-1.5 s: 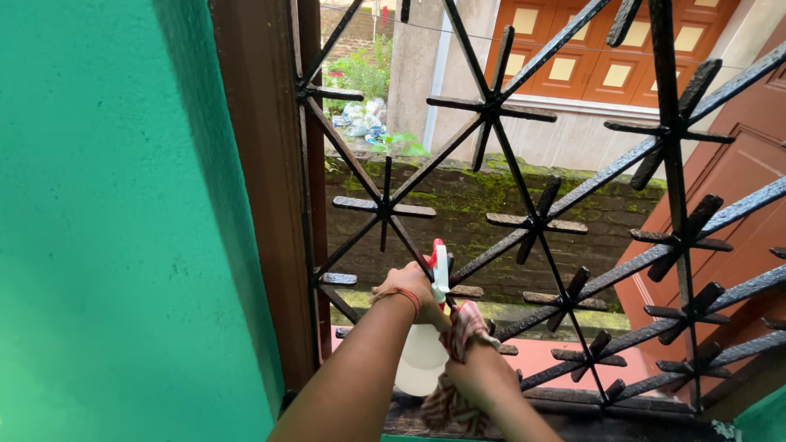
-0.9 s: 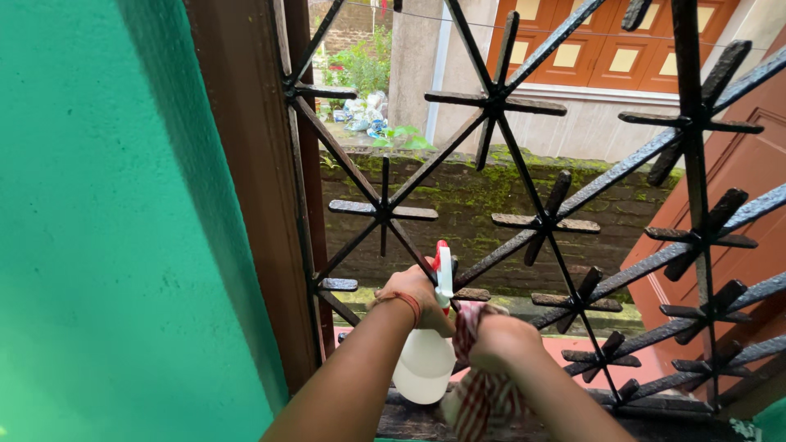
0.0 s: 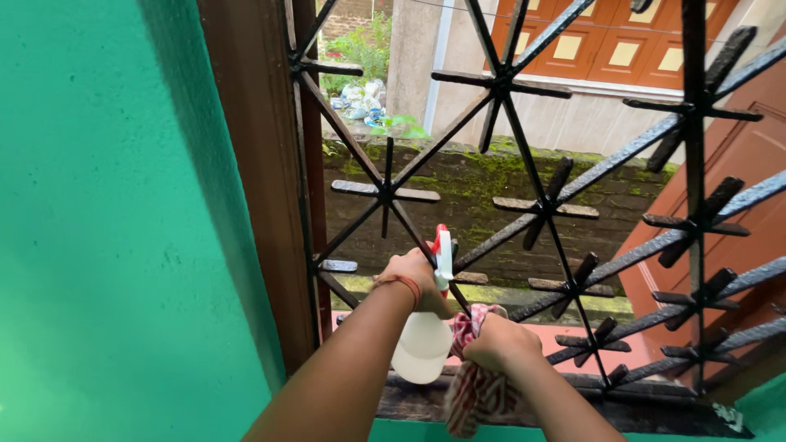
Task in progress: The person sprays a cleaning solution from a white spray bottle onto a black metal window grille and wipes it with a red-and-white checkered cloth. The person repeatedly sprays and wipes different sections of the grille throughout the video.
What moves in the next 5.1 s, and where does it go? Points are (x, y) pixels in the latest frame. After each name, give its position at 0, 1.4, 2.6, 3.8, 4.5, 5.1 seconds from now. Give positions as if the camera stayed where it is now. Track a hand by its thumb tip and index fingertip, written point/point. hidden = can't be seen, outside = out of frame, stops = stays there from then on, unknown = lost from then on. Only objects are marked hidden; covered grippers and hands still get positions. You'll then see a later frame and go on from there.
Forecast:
red-and-white checkered cloth: (474, 362) (478, 340) (468, 332) (478, 349) (497, 374) (498, 343)
right hand: (475, 355)/(487, 345) (480, 309)/(491, 292) (453, 354)/(470, 322) (467, 378)/(469, 351) (478, 378)/(482, 352) (502, 382)/(516, 355)

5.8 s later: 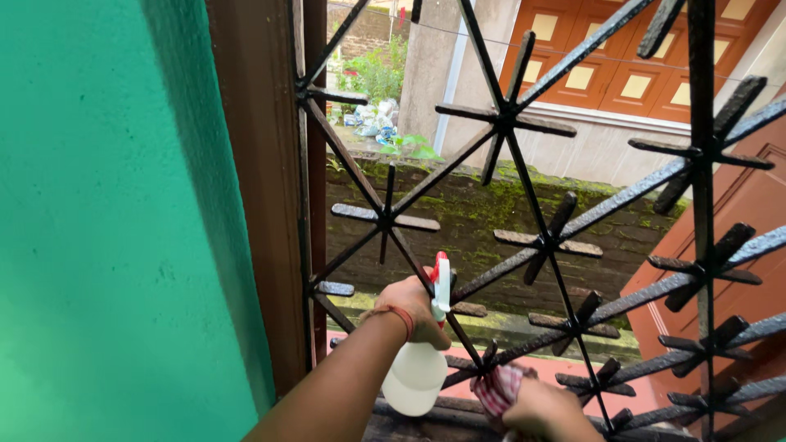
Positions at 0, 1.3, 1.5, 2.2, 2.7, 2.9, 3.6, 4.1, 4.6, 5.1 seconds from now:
red-and-white checkered cloth: (499, 390) (548, 282) (520, 289) (515, 314) (519, 311) (482, 342) (494, 335) (496, 301) (494, 309) (488, 301)
left hand: (451, 346)/(439, 299) (454, 349)/(435, 316) (452, 353)/(433, 317) (442, 347)/(433, 323) (446, 351)/(438, 318) (446, 349)/(433, 309) (446, 353)/(437, 309) (536, 400)/(480, 324) (515, 396)/(462, 329) (512, 398)/(462, 326)
right hand: (504, 417)/(514, 394) (524, 310)/(555, 285) (499, 299)/(543, 269) (503, 333)/(525, 307) (516, 324)/(536, 321) (483, 340)/(506, 325) (490, 342)/(508, 319) (496, 325)/(519, 308) (491, 321)/(515, 303) (478, 328)/(501, 327)

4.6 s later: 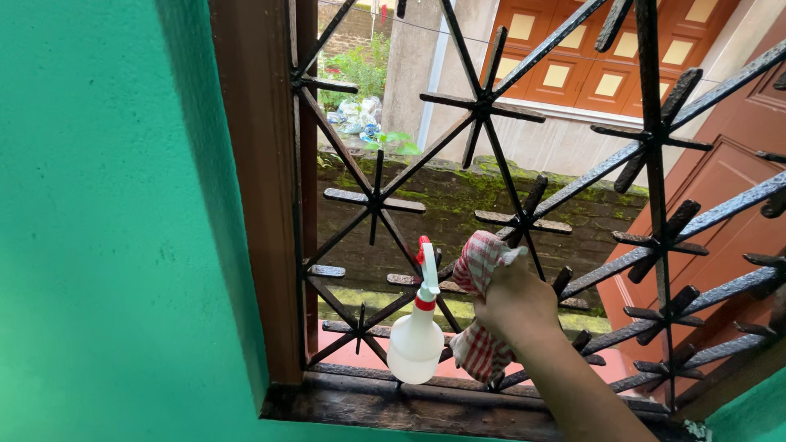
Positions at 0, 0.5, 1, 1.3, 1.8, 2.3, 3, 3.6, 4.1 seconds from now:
red-and-white checkered cloth: (481, 289) (475, 281) (470, 360) (468, 337) (472, 350) (476, 352) (470, 338) (470, 334) (503, 328)
left hand: (499, 364)/(450, 306) (496, 366)/(450, 303) (440, 338)/(425, 268) (446, 323)/(430, 264) (448, 328)/(430, 267) (442, 325)/(422, 275) (443, 327)/(422, 271) (445, 321)/(427, 263) (448, 320)/(425, 268)
right hand: (478, 300)/(501, 283) (466, 307)/(488, 306) (461, 389)/(449, 340) (453, 355)/(480, 349) (449, 328)/(471, 310) (468, 331)/(481, 313) (456, 337)/(467, 315) (453, 341)/(462, 319) (475, 329)/(493, 308)

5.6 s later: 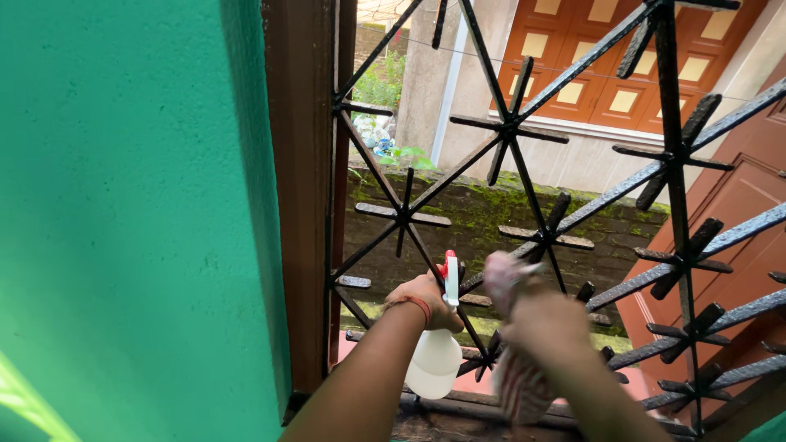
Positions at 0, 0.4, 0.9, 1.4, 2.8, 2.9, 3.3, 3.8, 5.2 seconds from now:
red-and-white checkered cloth: (516, 331) (483, 332) (533, 295) (537, 326) (475, 349) (470, 351) (485, 327) (483, 316) (470, 359)
left hand: (464, 327)/(441, 272) (465, 328)/(444, 284) stops
right hand: (506, 330)/(529, 294) (475, 340)/(504, 313) (524, 318)/(549, 299) (534, 321)/(558, 294) (457, 325)/(452, 311) (463, 339)/(469, 313) (464, 303)/(475, 288) (481, 332)/(493, 324) (474, 339)/(486, 322)

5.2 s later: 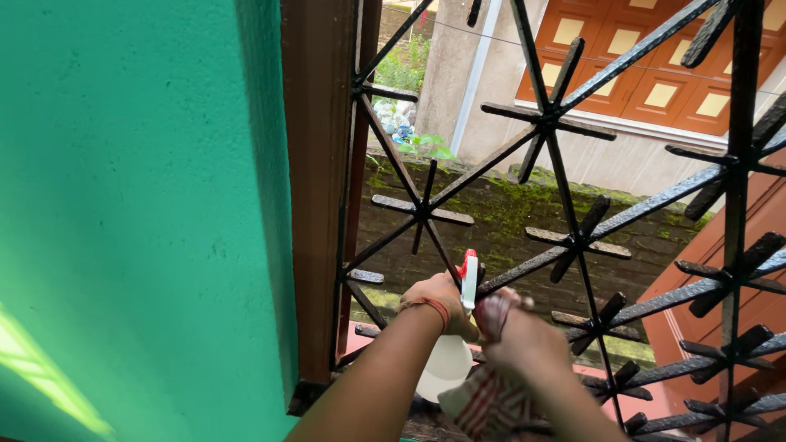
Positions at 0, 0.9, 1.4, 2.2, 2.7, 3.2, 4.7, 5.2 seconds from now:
red-and-white checkered cloth: (486, 368) (504, 377) (495, 391) (500, 372) (494, 372) (511, 366) (509, 361) (504, 363)
left hand: (478, 340)/(459, 289) (482, 341)/(457, 298) (484, 346)/(463, 323) (488, 342)/(463, 314) (483, 342)/(463, 308) (482, 337)/(467, 311) (479, 338)/(464, 307) (482, 344)/(469, 303)
right hand: (491, 348)/(505, 330) (495, 379)/(514, 362) (487, 385)/(509, 369) (490, 371)/(505, 357) (484, 354)/(496, 341) (484, 335)/(495, 319) (500, 348)/(515, 331) (497, 360)/(513, 347)

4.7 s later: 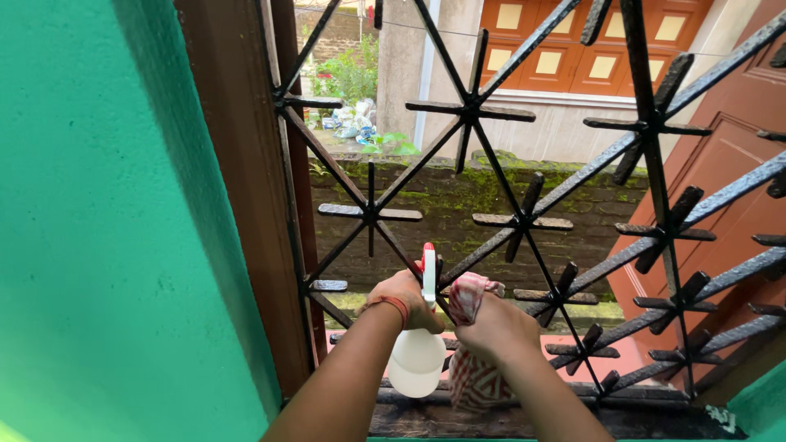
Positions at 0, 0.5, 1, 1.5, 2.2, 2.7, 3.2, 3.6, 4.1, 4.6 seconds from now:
red-and-white checkered cloth: (472, 344) (468, 347) (460, 358) (463, 356) (467, 339) (474, 347) (466, 340) (482, 336) (459, 346) (460, 356)
right hand: (461, 334)/(475, 316) (461, 345)/(474, 331) (454, 352)/(465, 336) (454, 359)/(466, 341) (452, 368)/(447, 339) (452, 374)/(456, 346) (460, 382)/(465, 352) (459, 368)/(459, 344) (452, 356)/(469, 334) (454, 346)/(467, 328)

